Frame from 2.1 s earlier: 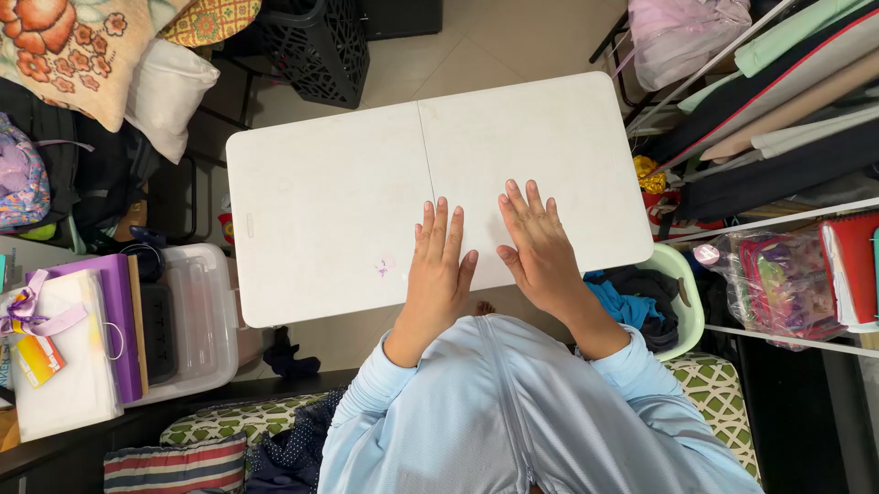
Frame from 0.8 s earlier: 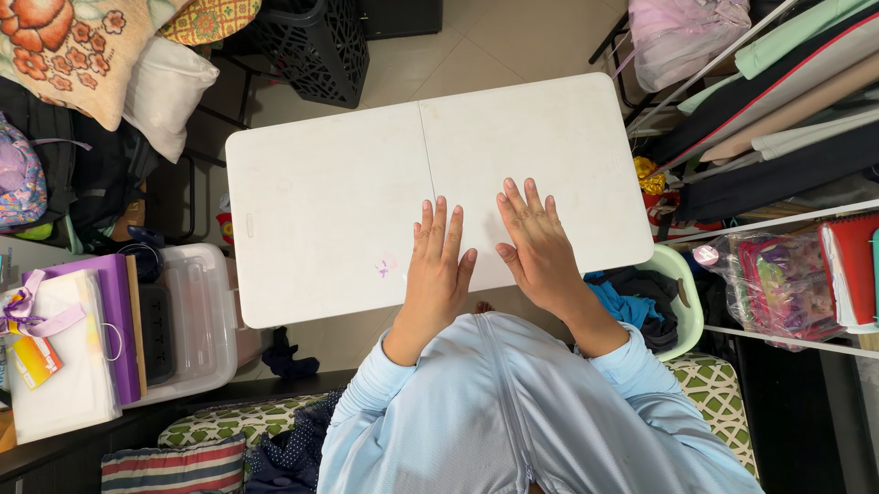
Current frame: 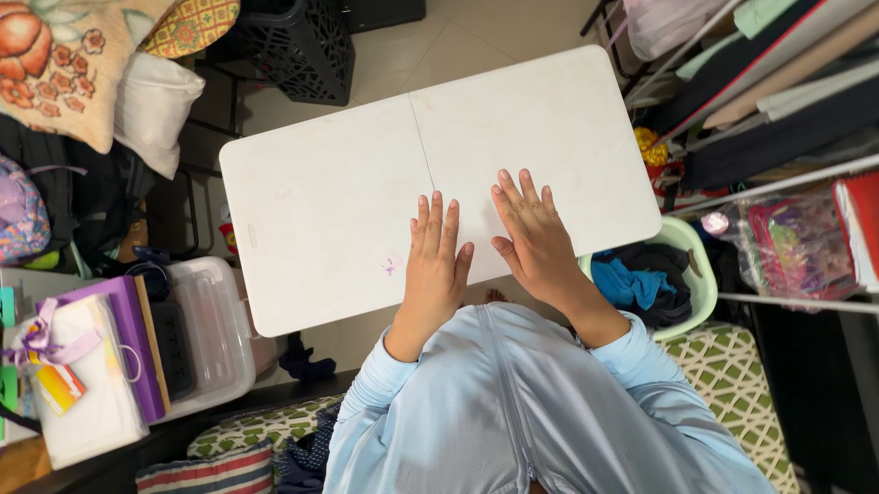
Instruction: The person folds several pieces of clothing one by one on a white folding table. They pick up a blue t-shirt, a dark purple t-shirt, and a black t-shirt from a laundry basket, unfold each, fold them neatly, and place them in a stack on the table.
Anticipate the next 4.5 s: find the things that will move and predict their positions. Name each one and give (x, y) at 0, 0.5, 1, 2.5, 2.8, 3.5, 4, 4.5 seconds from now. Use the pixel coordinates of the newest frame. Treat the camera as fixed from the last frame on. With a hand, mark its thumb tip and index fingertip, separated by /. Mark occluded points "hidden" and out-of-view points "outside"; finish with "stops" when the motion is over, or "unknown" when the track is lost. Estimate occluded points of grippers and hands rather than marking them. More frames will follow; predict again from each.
blue t-shirt: (628, 284) (628, 284) (628, 284) (613, 250) (636, 262) (577, 200) (417, 188) (372, 229)
left hand: (469, 243)/(454, 201) (492, 226)/(496, 183) (584, 214)/(596, 188) (581, 268)/(590, 243) (594, 274)/(604, 258) (534, 206)/(543, 203) (415, 221)/(405, 218) (370, 214)/(360, 209)
right hand: (489, 237)/(495, 185) (499, 236)/(533, 185) (582, 220)/(613, 198) (622, 247)/(626, 250) (661, 258)/(664, 266) (574, 244)/(612, 206) (447, 192)/(459, 179) (411, 231)/(414, 192)

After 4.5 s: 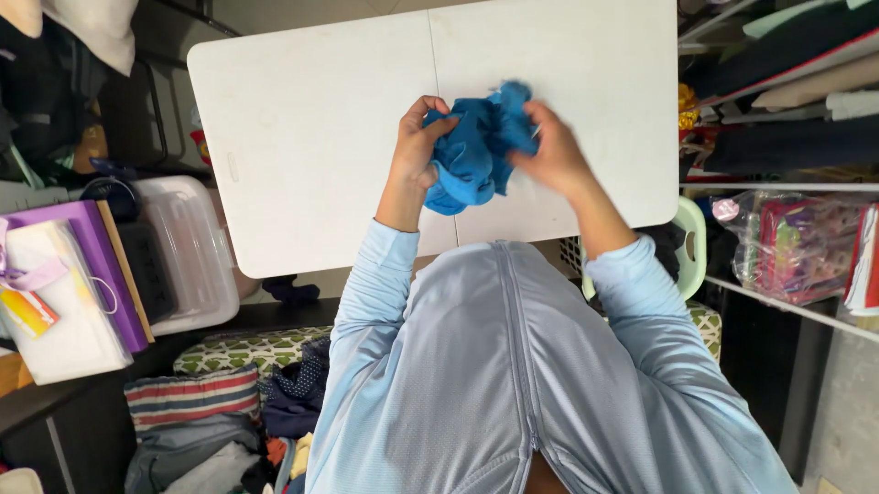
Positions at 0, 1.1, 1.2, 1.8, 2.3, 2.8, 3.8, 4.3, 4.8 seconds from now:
blue t-shirt: (474, 148) (436, 125) (440, 125) (463, 168) (495, 146) (470, 121) (490, 170) (494, 169) (487, 174)
left hand: (453, 125)/(442, 117) (430, 129)/(428, 112) (433, 103)/(433, 92) (464, 112)/(472, 112) (493, 181)/(471, 142) (485, 148)/(483, 145) (465, 167)/(466, 142) (470, 180)/(476, 158) (449, 160)/(489, 149)
right hand: (508, 154)/(521, 104) (476, 158)/(478, 135) (470, 169)/(473, 149) (486, 186)/(497, 154) (519, 111)/(506, 112) (512, 115)/(507, 103) (529, 138)/(516, 126) (534, 125)/(517, 123) (519, 134)/(513, 124)

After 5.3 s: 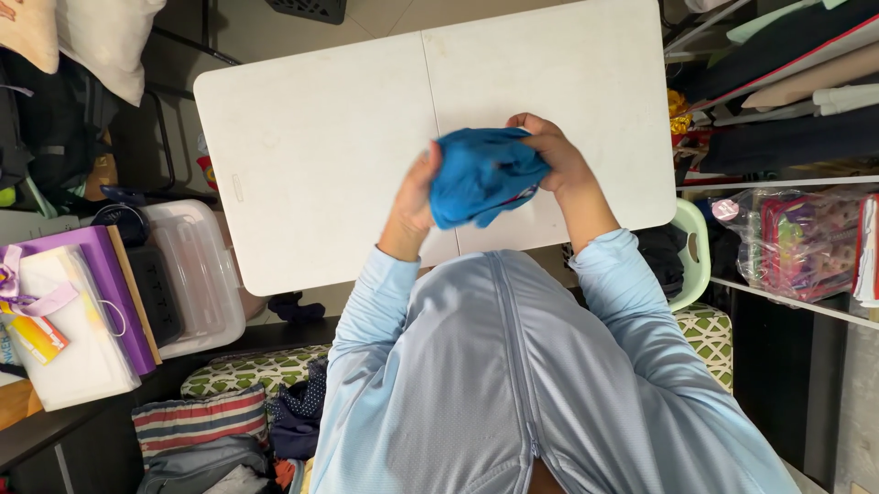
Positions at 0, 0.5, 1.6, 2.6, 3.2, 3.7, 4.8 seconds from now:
blue t-shirt: (483, 174) (460, 168) (490, 184) (463, 162) (480, 167) (447, 165) (451, 153)
left hand: (434, 142)/(471, 138) (473, 147)/(478, 122) (430, 161)/(433, 154) (493, 148)/(491, 135) (471, 167)/(478, 131) (413, 133)/(423, 136) (476, 171)/(476, 134)
right hand: (509, 139)/(503, 125) (493, 144)/(503, 142) (527, 143)/(534, 148) (479, 178)/(477, 159) (489, 150)/(469, 145) (514, 172)/(498, 159) (468, 195)/(464, 171)

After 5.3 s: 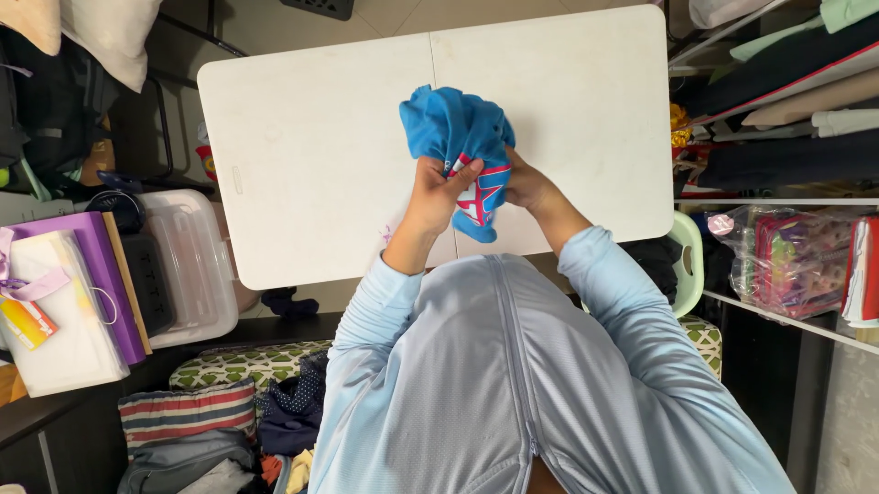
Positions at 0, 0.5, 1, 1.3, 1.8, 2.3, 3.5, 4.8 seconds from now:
blue t-shirt: (463, 148) (481, 162) (463, 155) (444, 169) (457, 150) (438, 155) (457, 152) (454, 160)
left hand: (478, 168)/(477, 149) (506, 207)/(498, 172) (442, 153)/(436, 132) (369, 152)/(376, 139) (411, 125)/(407, 153) (513, 190)/(492, 193) (444, 187)/(452, 173) (449, 158)/(462, 122)
right hand: (483, 183)/(466, 147) (472, 156)/(461, 144) (459, 165)/(457, 169) (551, 117)/(546, 121) (547, 149)/(560, 149) (484, 136)/(476, 109) (500, 148)/(498, 136) (487, 157)/(510, 115)

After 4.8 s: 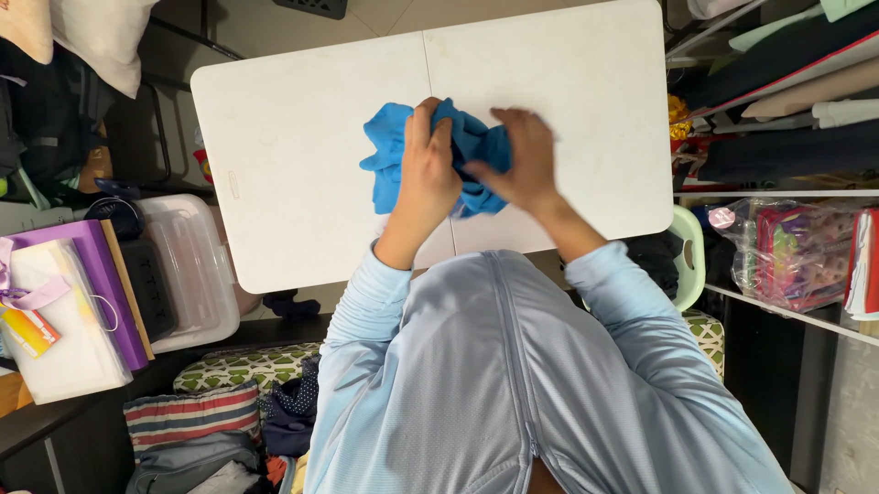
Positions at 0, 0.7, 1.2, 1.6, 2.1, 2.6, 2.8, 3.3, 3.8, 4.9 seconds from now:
blue t-shirt: (446, 158) (472, 146) (470, 139) (480, 153) (506, 144) (517, 143) (508, 170) (462, 166) (445, 172) (446, 150)
left hand: (441, 156)/(454, 119) (399, 170)/(388, 155) (446, 148)/(441, 147) (456, 164)/(449, 145) (425, 164)/(423, 142) (439, 136)/(429, 102) (504, 146)/(515, 96) (444, 113)/(445, 106) (409, 130)/(399, 113) (404, 112)/(416, 82)
right hand: (481, 154)/(503, 111) (594, 88)/(585, 83) (556, 73)/(554, 53) (526, 113)/(525, 104) (612, 60)/(606, 85) (539, 105)/(578, 108) (498, 132)/(528, 130) (509, 170)/(515, 146) (505, 171)/(502, 153) (510, 166)/(528, 155)

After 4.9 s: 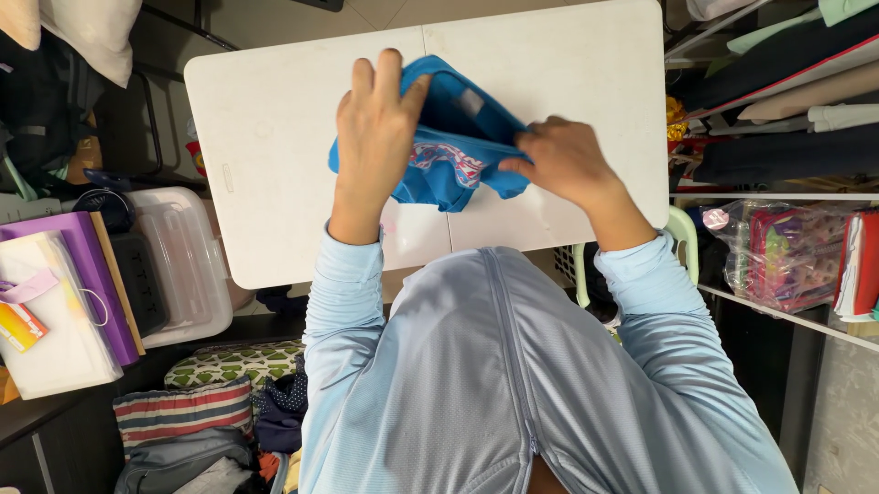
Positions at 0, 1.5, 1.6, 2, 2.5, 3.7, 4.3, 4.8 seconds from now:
blue t-shirt: (446, 144) hidden (485, 35) (438, 103) (434, 129) (424, 132) stops

